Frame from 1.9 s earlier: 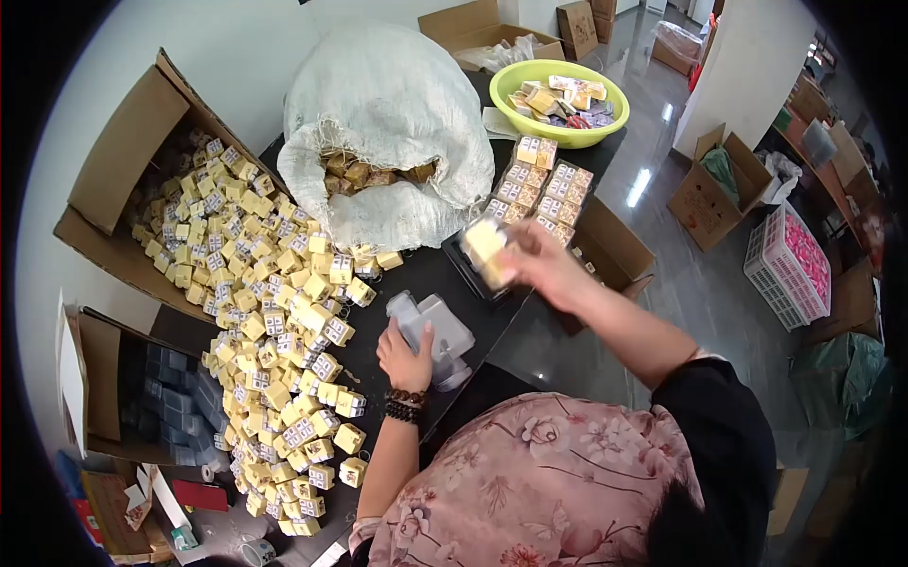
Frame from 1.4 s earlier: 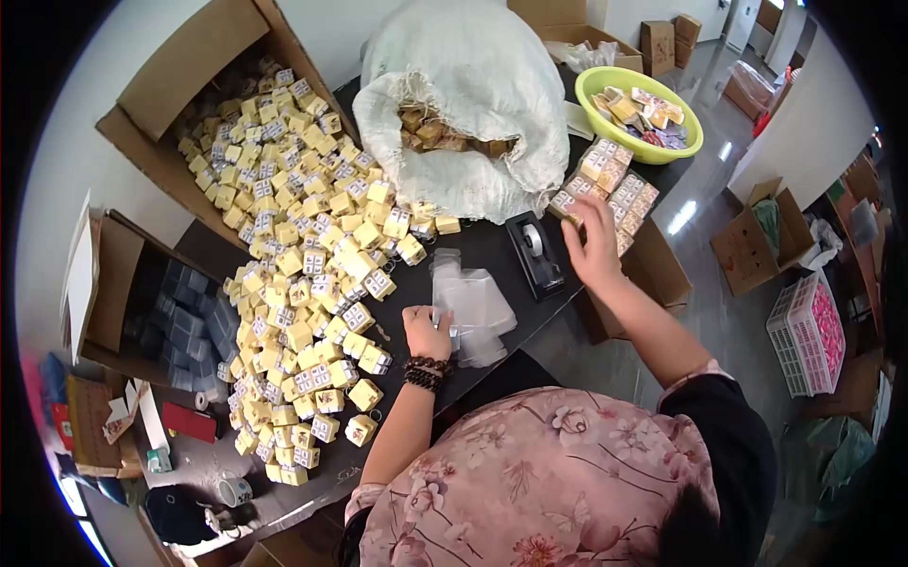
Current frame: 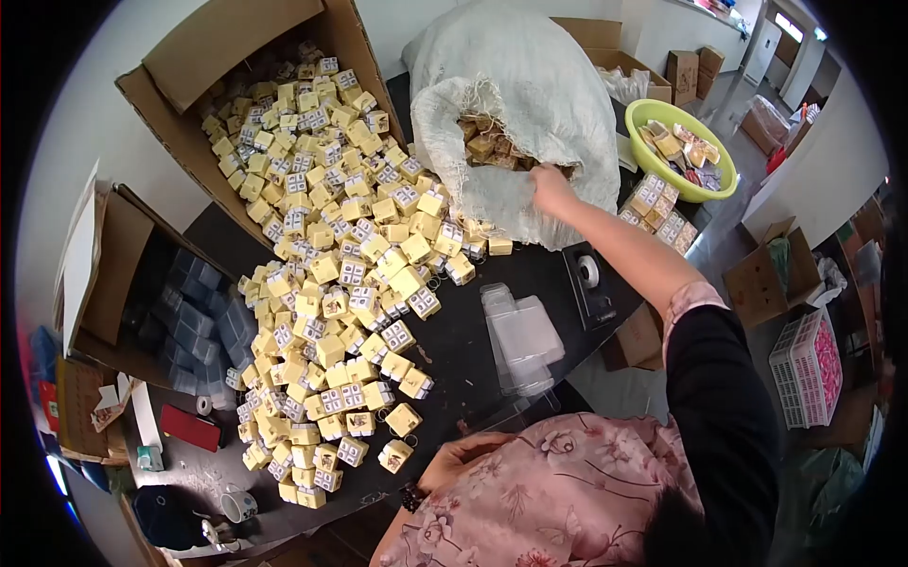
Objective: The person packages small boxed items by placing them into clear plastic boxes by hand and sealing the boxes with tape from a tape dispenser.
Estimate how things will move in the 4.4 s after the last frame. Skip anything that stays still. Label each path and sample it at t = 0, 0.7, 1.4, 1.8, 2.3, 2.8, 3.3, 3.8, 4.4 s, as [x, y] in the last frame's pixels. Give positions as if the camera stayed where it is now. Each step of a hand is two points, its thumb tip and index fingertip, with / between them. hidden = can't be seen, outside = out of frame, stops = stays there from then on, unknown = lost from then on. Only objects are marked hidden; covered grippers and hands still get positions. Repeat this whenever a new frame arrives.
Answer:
clear plastic folding box: [497, 422] [429, 353] [455, 402] [463, 399] [472, 406] [464, 409] [474, 420] [495, 435] [553, 400]
small yellow carton with barcode: hidden [498, 297] [496, 367] [502, 378] [495, 389] [474, 402] [475, 420] [492, 419] [555, 382]
left hand: [492, 451]/[505, 440] [468, 405]/[426, 350] [449, 449]/[429, 412] [454, 452]/[433, 413] [464, 444]/[452, 411] [466, 444]/[453, 414] [483, 446]/[456, 410] [495, 433]/[456, 404] [551, 393]/[549, 368]
right hand: [534, 185]/[530, 179] [508, 267]/[486, 266] [506, 387]/[502, 328] [520, 389]/[494, 346] [518, 399]/[499, 356] [509, 408]/[486, 380] [496, 432]/[476, 402] [498, 412]/[489, 403] [595, 344]/[584, 331]

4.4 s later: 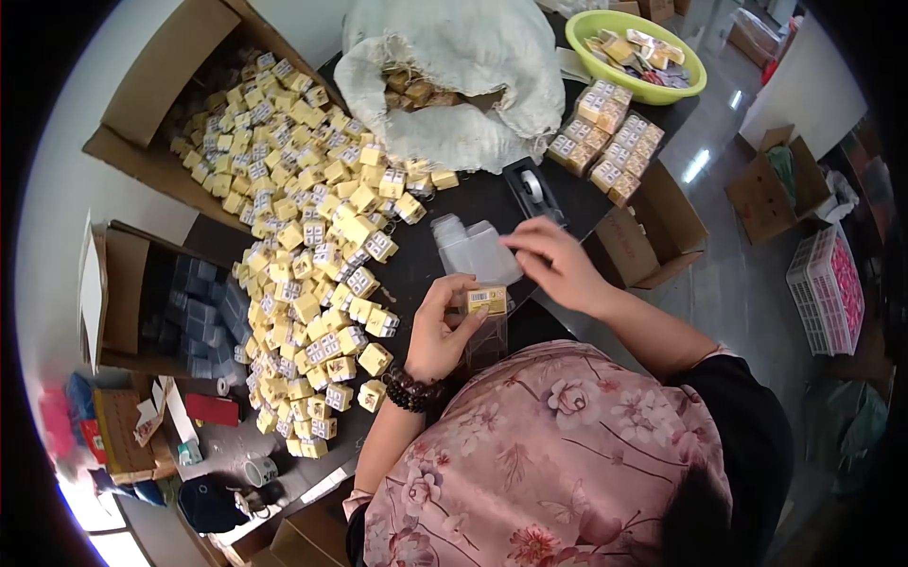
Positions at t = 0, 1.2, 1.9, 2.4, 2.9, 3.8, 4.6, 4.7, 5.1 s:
clear plastic folding box: [487, 320] [533, 262] [541, 280] [545, 273] [437, 369] [344, 373] [345, 375] [343, 374] [351, 402]
small yellow carton with barcode: [487, 301] [529, 253] [537, 263] [542, 259] [434, 368] [365, 374] [384, 387] [387, 389] [400, 398]
yellow cube keychain: hidden hidden hidden hidden [367, 330] [365, 344] [363, 362] [361, 360] [366, 378]
left hand: [484, 313]/[477, 286] [527, 265]/[525, 240] [540, 269]/[532, 234] [540, 260]/[539, 229] [443, 371]/[430, 325] [387, 372]/[337, 355] [385, 365]/[338, 354] [390, 364]/[331, 354] [355, 386]/[370, 338]
right hand: [524, 257]/[508, 244] [569, 235]/[566, 241] [559, 210]/[566, 211] [562, 238]/[561, 240] [472, 333]/[441, 261] [363, 343]/[373, 282] [377, 349]/[371, 281] [375, 347]/[367, 284] [378, 377]/[345, 297]

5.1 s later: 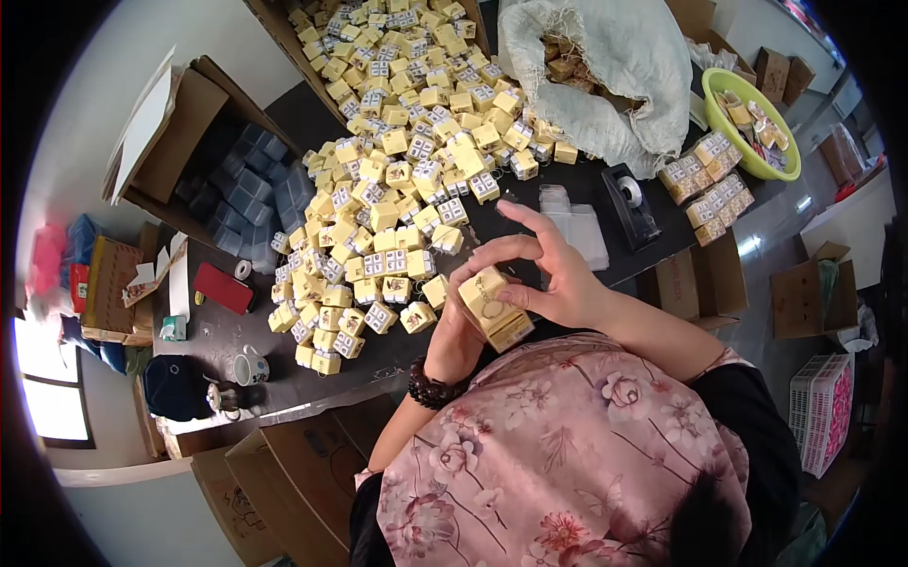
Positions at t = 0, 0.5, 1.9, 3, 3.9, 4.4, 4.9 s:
clear plastic folding box: [495, 308] [516, 325] [499, 292] [708, 158] [696, 154] [696, 154] hidden
small yellow carton with barcode: [508, 329] [524, 347] hidden hidden hidden hidden hidden
yellow cube keychain: [487, 295] [512, 310] [502, 290] hidden hidden hidden hidden
clear plastic folding box: [570, 231] [570, 231] [570, 231] [574, 240] [528, 296] [513, 281] [517, 275]
large white woven sack: [596, 74] [596, 74] [596, 74] [596, 74] [596, 74] [596, 74] [592, 46]
left hand: [464, 300]/[483, 261] [477, 293]/[511, 272] [506, 297]/[477, 250] [568, 247]/[534, 212] [530, 313]/[531, 307] [518, 335]/[513, 324] [500, 318]/[514, 304]
right hand: [500, 299]/[502, 204] [519, 303]/[538, 212] [531, 296]/[532, 304] [697, 171]/[712, 156] [550, 309]/[541, 294] [537, 297]/[531, 285] [654, 35]/[642, 14]

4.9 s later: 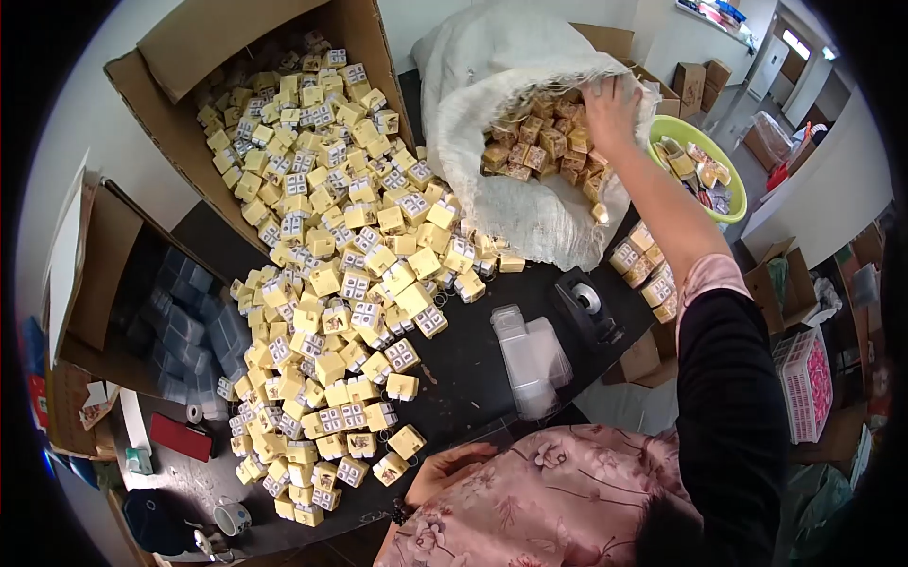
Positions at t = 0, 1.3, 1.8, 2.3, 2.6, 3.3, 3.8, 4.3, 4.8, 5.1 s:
clear plastic folding box: [490, 435] [527, 451] [421, 456] [436, 481] [464, 471] [465, 461] [481, 484] [494, 494] [497, 499] [456, 478]
small yellow carton with barcode: hidden [540, 253] [482, 426] [495, 521] [501, 424] [472, 434] [476, 462] [484, 463] [488, 471] [428, 454]
large white woven sack: [528, 125] [530, 173] [530, 173] [530, 173] [530, 173] [530, 173] [530, 173] [530, 173] [530, 173] [532, 187]
left hand: [477, 466]/[489, 448] [490, 473]/[502, 453] [463, 470]/[414, 420] [453, 492]/[411, 444] [458, 484]/[445, 450] [470, 472]/[466, 449] [480, 484]/[452, 454] [486, 474]/[447, 458] [483, 480]/[475, 460] [426, 466]/[408, 450]
right hand: [600, 107]/[585, 83] [550, 247]/[538, 214] [487, 445]/[472, 410] [510, 515]/[473, 479] [512, 429]/[485, 397] [499, 438]/[487, 409] [496, 468]/[482, 439] [492, 458]/[480, 448] [509, 457]/[491, 456] [610, 277]/[616, 234]

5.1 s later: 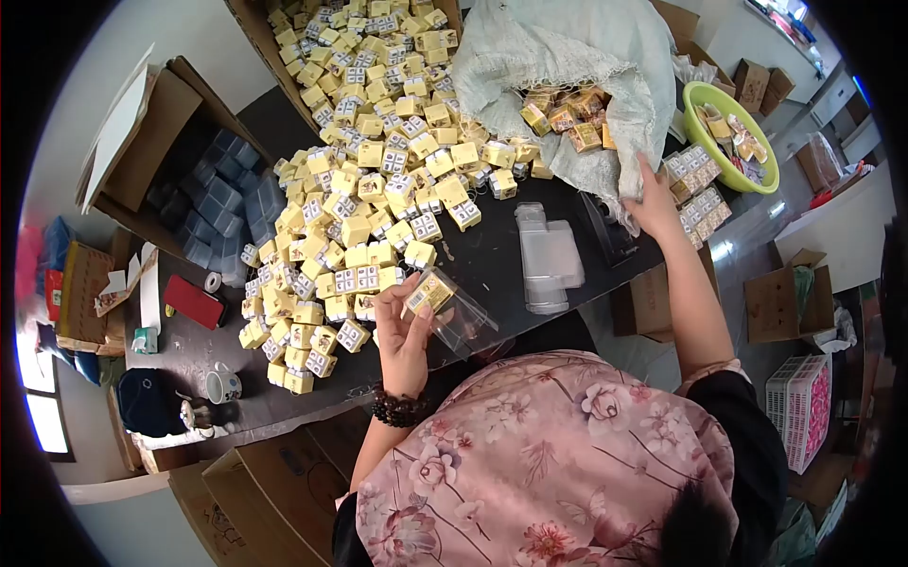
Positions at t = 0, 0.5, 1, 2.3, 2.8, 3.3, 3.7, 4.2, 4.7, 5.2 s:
clear plastic folding box: [451, 309] [449, 310] [445, 307] [469, 322] [477, 328] [477, 340] [487, 352] [496, 352] [586, 292] [604, 279]
small yellow carton with barcode: [430, 295] [420, 306] [447, 328] [461, 337] [471, 354] [491, 363] [494, 375] [500, 374] [579, 311] [599, 295]
yellow cube keychain: hidden hidden [419, 250] [477, 316] [480, 330] [478, 330] [483, 334] [494, 336] [584, 285] [597, 273]
large white woven sack: [566, 92] [562, 69] [570, 87] stops
left hand: [425, 306]/[412, 287] [417, 310]/[411, 281] [428, 324]/[447, 300] [473, 337]/[448, 295] [495, 367]/[481, 306] [448, 324]/[484, 302] [481, 352]/[491, 302] [507, 356]/[500, 313] [592, 272]/[598, 257] [615, 254]/[616, 247]
right hand: [631, 191]/[641, 152] [549, 159]/[523, 111] [546, 125]/[528, 108] [500, 315]/[469, 295] [498, 341]/[491, 330] [497, 348]/[478, 312] [496, 334]/[497, 320] [504, 339]/[486, 329] [638, 243]/[637, 241] [631, 260]/[628, 261]

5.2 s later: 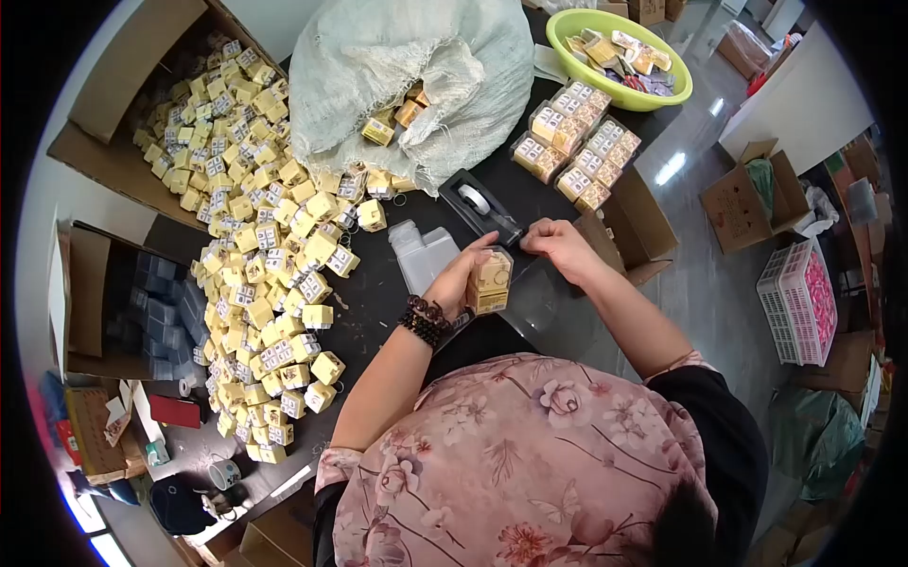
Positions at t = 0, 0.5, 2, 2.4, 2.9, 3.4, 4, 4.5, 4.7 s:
clear plastic folding box: [490, 279] [483, 267] [462, 259] [457, 269] [454, 284] [538, 153] [520, 151] stops
small yellow carton with barcode: [490, 299] hidden [476, 272] [473, 281] [472, 298] hidden hidden hidden hidden
yellow cube keychain: [491, 269] [483, 265] [452, 249] [443, 262] [440, 274] hidden hidden hidden hidden
clear plastic folding box: [423, 258] [423, 258] [423, 258] [423, 258] [423, 258] [423, 258] [406, 292] [396, 352] [387, 348]
left hand: [487, 253]/[498, 237] [492, 270]/[476, 234] [421, 241]/[448, 222] [412, 255]/[450, 239] [409, 260]/[455, 245] [431, 282]/[385, 266] [400, 323]/[352, 288] [394, 388]/[387, 385] [385, 397]/[372, 396]
right hand: [524, 242]/[522, 244] [508, 269]/[506, 277] [492, 280]/[491, 285] [486, 292]/[499, 298] [499, 283]/[484, 284] [547, 171]/[560, 151] [433, 299]/[431, 305] [413, 381]/[387, 369] [403, 376]/[388, 358]

